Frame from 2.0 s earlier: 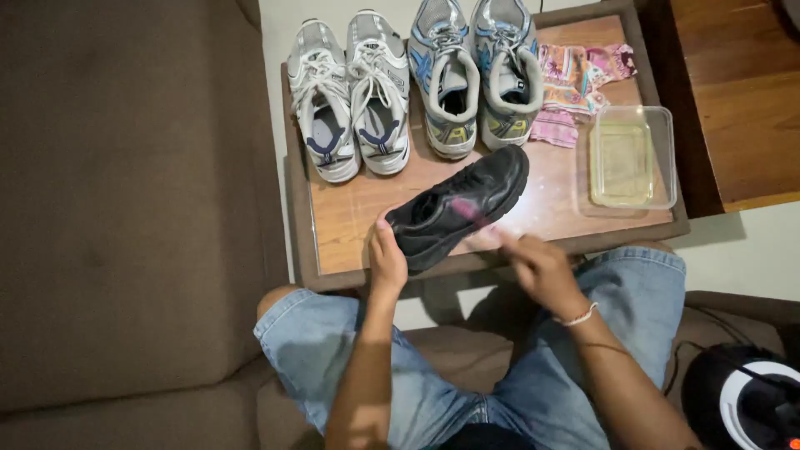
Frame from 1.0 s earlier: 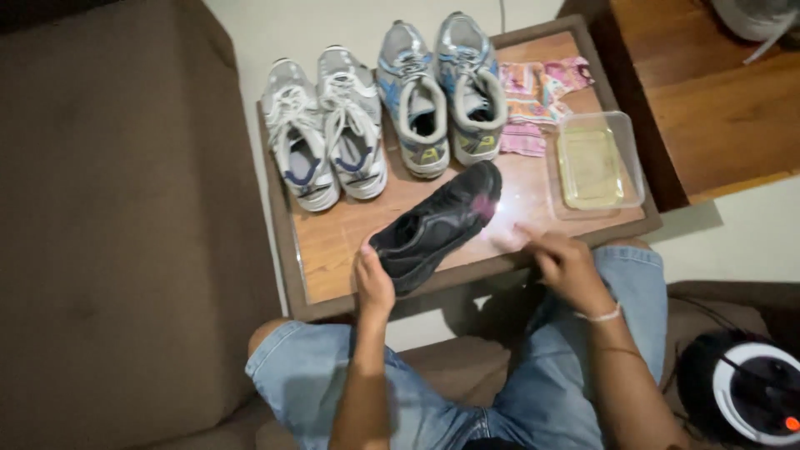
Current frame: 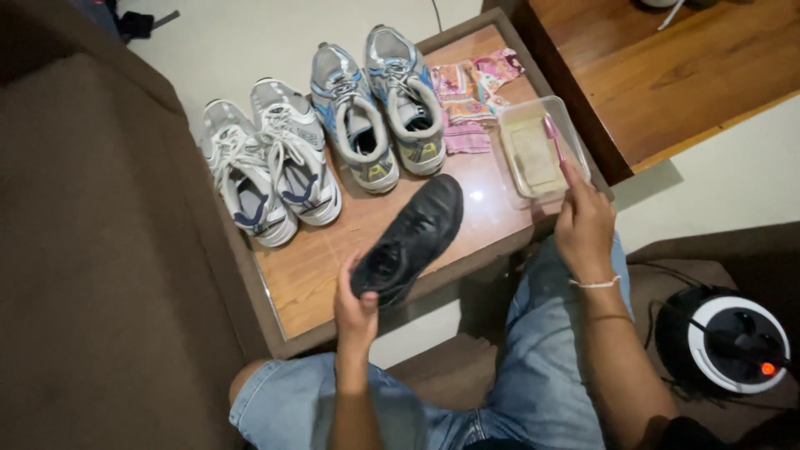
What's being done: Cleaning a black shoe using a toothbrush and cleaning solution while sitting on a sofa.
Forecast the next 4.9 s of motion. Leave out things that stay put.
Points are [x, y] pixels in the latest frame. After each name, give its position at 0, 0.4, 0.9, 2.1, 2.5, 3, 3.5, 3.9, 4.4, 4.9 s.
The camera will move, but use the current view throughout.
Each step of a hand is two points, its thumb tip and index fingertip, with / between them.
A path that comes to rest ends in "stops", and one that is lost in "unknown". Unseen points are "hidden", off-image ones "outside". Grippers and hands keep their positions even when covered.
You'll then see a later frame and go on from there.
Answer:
pink toothbrush: [561, 154] [455, 225] [446, 234] [465, 193] [461, 210] [482, 208] [481, 199] [463, 230] [457, 241] [464, 220]
left hand: [369, 296]/[354, 254] [380, 291]/[366, 256] [377, 285]/[371, 262] [379, 284]/[369, 261] [397, 283]/[369, 257] [397, 279]/[366, 253] [378, 270]/[343, 254] [365, 264]/[338, 254] [356, 264]/[337, 255] [358, 264]/[337, 255]
right hand: [570, 197]/[564, 157] [482, 255]/[461, 232] [474, 258]/[461, 253] [484, 222]/[472, 208] [480, 232]/[467, 220] [500, 232]/[488, 218] [504, 227]/[485, 205] [491, 249]/[471, 237] [484, 257]/[463, 240] [492, 247]/[476, 230]

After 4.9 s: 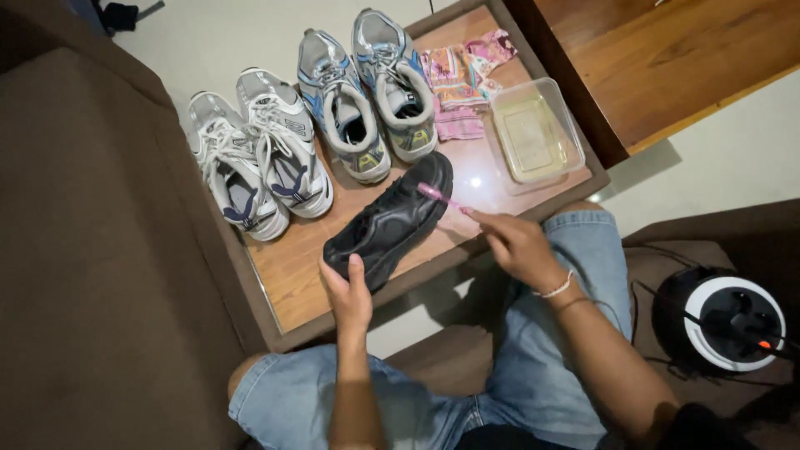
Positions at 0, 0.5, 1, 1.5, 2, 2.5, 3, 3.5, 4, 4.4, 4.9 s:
pink toothbrush: [458, 206] [546, 147] [538, 145] [444, 236] [444, 234] [438, 228] [410, 233] [445, 212] [460, 214] [458, 214] [472, 201]
left hand: [351, 254]/[330, 244] [352, 254]/[328, 243] [353, 256]/[330, 245] [350, 253]/[328, 244] [349, 248]/[315, 235] [335, 255]/[316, 232] [325, 257]/[317, 232] [325, 256]/[316, 231] [324, 255]/[316, 231] [327, 257]/[318, 234] [330, 258]/[320, 234]
right hand: [487, 233]/[470, 216] [555, 188]/[549, 158] [547, 188]/[543, 151] [472, 255]/[459, 245] [474, 255]/[455, 243] [461, 257]/[451, 247] [437, 258]/[418, 244] [472, 241]/[452, 220] [483, 241]/[471, 231] [479, 239]/[470, 231] [499, 228]/[492, 218]

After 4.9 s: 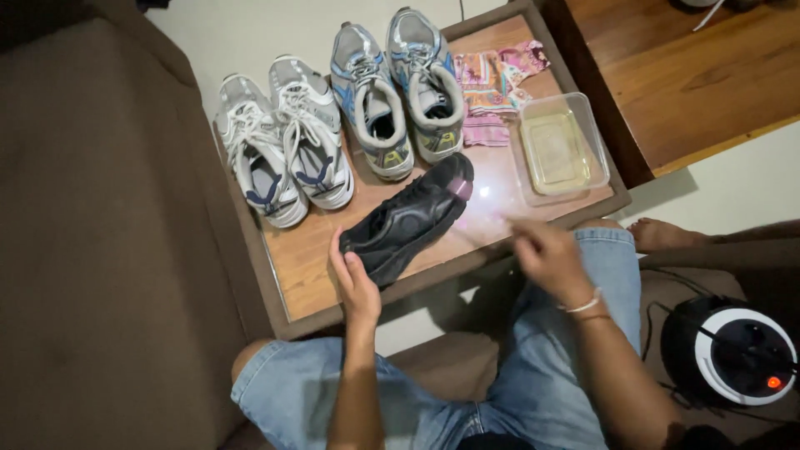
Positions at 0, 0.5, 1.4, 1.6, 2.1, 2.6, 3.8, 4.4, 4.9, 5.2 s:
pink toothbrush: [492, 209] [572, 171] [486, 221] [471, 237] [479, 222] [489, 199] [485, 228] [574, 164] [564, 168] [461, 238]
left hand: [346, 252]/[338, 228] [345, 252]/[337, 227] [345, 250]/[337, 226] [344, 251]/[337, 226] [345, 253]/[337, 229] [346, 253]/[336, 228] [353, 254]/[343, 242] [351, 257]/[339, 241] [353, 254]/[340, 239] [353, 256]/[343, 245]
right hand: [517, 238]/[511, 228] [580, 204]/[580, 179] [511, 243]/[500, 234] [501, 252]/[487, 245] [501, 246]/[489, 234] [508, 225]/[498, 212] [512, 240]/[500, 234] [578, 194]/[579, 178] [573, 198]/[572, 183] [487, 257]/[474, 249]

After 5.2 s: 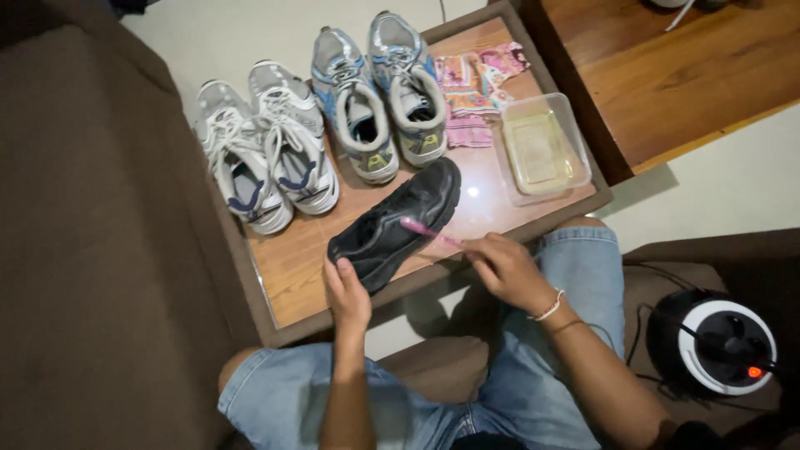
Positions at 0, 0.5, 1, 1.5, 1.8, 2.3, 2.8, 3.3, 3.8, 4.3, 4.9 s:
pink toothbrush: [446, 240] [424, 259] [436, 234] [451, 215] [473, 208] [477, 209] [461, 231] [466, 221] [469, 212] [469, 221] [473, 215]
right hand: [473, 258]/[460, 251] [448, 277]/[437, 269] [457, 255]/[448, 247] [470, 241]/[462, 229] [493, 233]/[483, 220] [493, 226]/[484, 218] [479, 240]/[467, 228] [476, 233]/[466, 225] [485, 225]/[473, 212] [485, 230]/[478, 233] [491, 228]/[480, 212]

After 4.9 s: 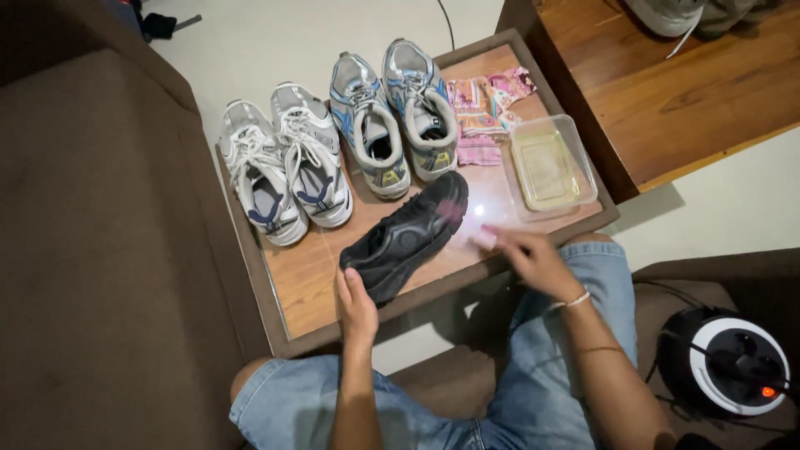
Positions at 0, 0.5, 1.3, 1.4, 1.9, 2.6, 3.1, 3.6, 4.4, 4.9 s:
pink toothbrush: [481, 228] [455, 265] [439, 265] [429, 278] [543, 196] [572, 184] [451, 228] [440, 258] [459, 238] [478, 223]
left hand: [344, 271]/[340, 258] [347, 268]/[342, 256] [350, 269]/[345, 253] [354, 273]/[345, 260] [351, 284]/[341, 273] [347, 265]/[336, 258] [352, 265]/[348, 252] [354, 264]/[351, 250] [354, 254]/[338, 249] [368, 258]/[343, 253]
right hand: [499, 240]/[488, 225] [479, 278]/[465, 272] [462, 283]/[449, 275] [458, 287]/[434, 281] [556, 226]/[540, 193] [587, 219]/[574, 193] [474, 254]/[456, 234] [460, 275]/[445, 270] [485, 259]/[465, 238] [504, 245]/[492, 230]

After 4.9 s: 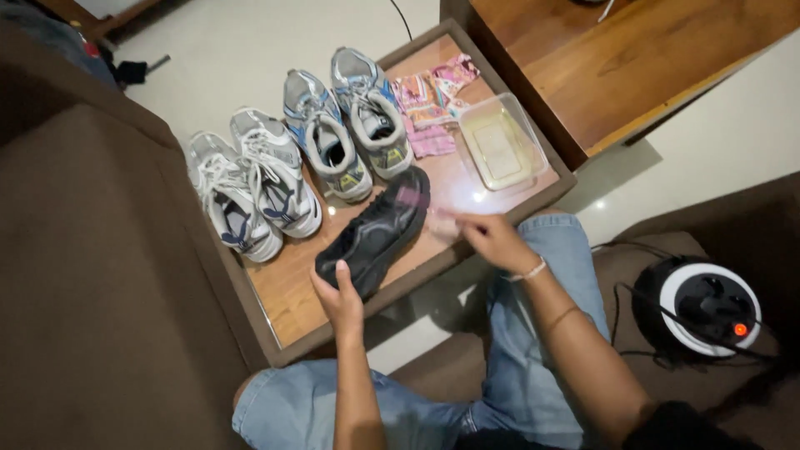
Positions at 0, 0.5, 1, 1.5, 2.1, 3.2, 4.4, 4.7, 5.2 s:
pink toothbrush: [439, 212] [442, 192] [448, 191] [406, 257] [408, 229] [448, 198] [437, 225] [437, 233] [516, 160]
left hand: [339, 261]/[319, 260] [327, 261]/[317, 257] [331, 265]/[320, 255] [330, 266]/[323, 254] [320, 274]/[325, 255] [320, 270]/[312, 256] [321, 273]/[315, 260] [322, 271]/[316, 257] [401, 276]/[352, 256]
right hand: [466, 230]/[453, 218] [465, 214]/[448, 195] [468, 213]/[457, 200] [434, 269]/[409, 259] [433, 249]/[411, 232] [475, 222]/[457, 204] [462, 238]/[441, 226] [455, 244]/[437, 234] [530, 194]/[517, 169]

